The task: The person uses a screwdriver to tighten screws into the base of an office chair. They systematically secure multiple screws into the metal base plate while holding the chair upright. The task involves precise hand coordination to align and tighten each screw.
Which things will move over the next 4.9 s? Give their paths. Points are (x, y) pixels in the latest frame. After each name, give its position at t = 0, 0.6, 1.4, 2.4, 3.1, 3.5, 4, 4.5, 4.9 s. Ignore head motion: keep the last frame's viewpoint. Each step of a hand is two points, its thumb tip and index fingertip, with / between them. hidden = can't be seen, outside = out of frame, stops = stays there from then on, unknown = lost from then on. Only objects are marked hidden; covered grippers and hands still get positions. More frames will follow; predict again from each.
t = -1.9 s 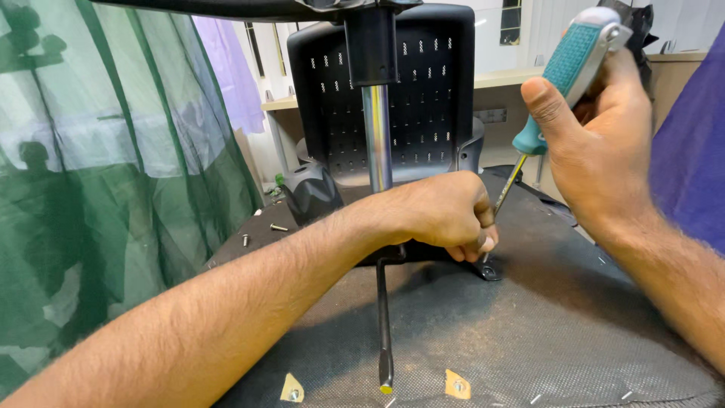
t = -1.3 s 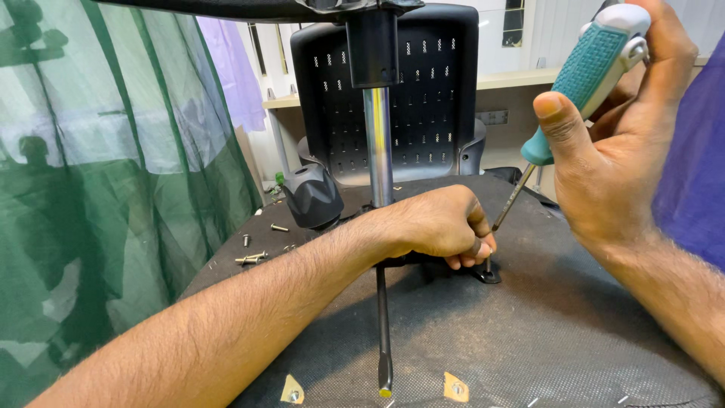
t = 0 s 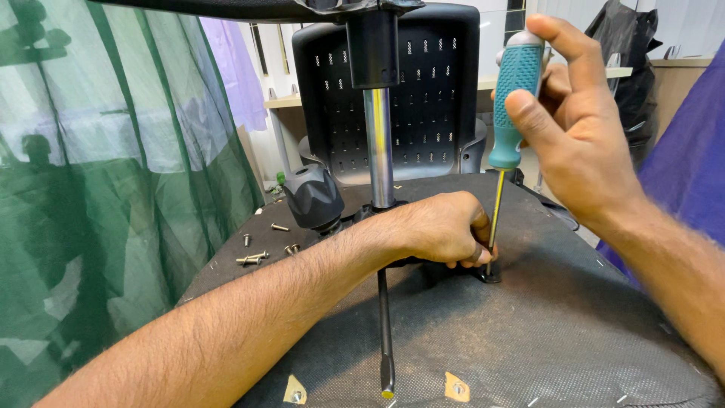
teal and gray screwdriver: (506, 147) (497, 147) (494, 145) (500, 147) (493, 147) stops
left hand: (486, 261)/(486, 254) (483, 259)/(488, 254) (486, 262)/(490, 254) (477, 139)/(474, 88) (493, 132)/(468, 64) (492, 131)/(448, 50) (502, 129)/(471, 27) (477, 132)/(457, 49) (505, 141)/(461, 40)
right hand: (508, 97)/(535, 15) (489, 114)/(505, 34) (493, 108)/(504, 34) (477, 119)/(509, 27) (508, 84)/(493, 31) (485, 104)/(482, 33) (488, 86)/(494, 31) (507, 100)/(483, 35) (487, 108)/(484, 36)

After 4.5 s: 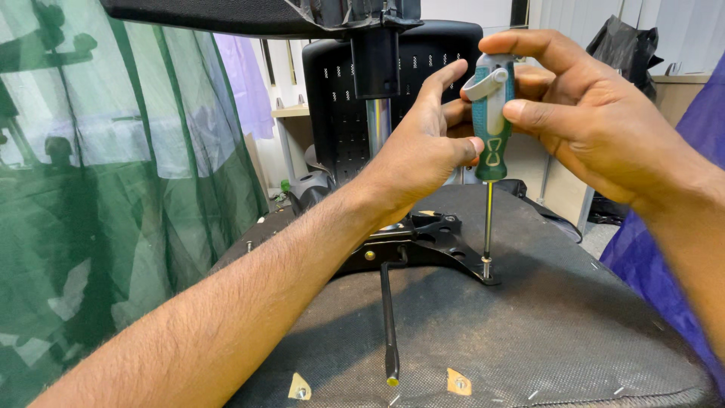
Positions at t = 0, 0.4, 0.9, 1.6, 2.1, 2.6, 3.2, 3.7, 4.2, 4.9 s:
teal and gray screwdriver: (492, 159) (496, 160) (496, 159) (499, 161) (511, 158) (507, 158) (500, 160) (498, 161) (503, 158) (494, 160)
left hand: (480, 143)/(460, 63) (507, 151)/(464, 54) (495, 143)/(465, 69) (504, 146)/(464, 66) (514, 147)/(474, 62) (504, 142)/(473, 69) (513, 140)/(473, 68) (499, 137)/(472, 89) (512, 141)/(472, 78) (492, 143)/(467, 86)
right hand: (508, 112)/(485, 51) (489, 120)/(486, 51) (517, 101)/(495, 44) (501, 123)/(496, 46) (506, 113)/(521, 43) (537, 103)/(512, 41) (499, 115)/(506, 49) (522, 106)/(500, 46) (498, 115)/(510, 48) (502, 116)/(493, 51)

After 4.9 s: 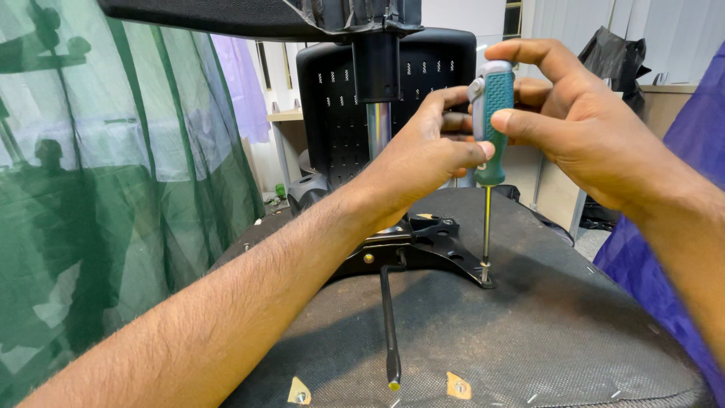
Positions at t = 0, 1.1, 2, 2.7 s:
right hand: (498, 123)/(488, 59) (486, 122)/(488, 63) (498, 113)/(480, 66) (502, 104)/(487, 50)

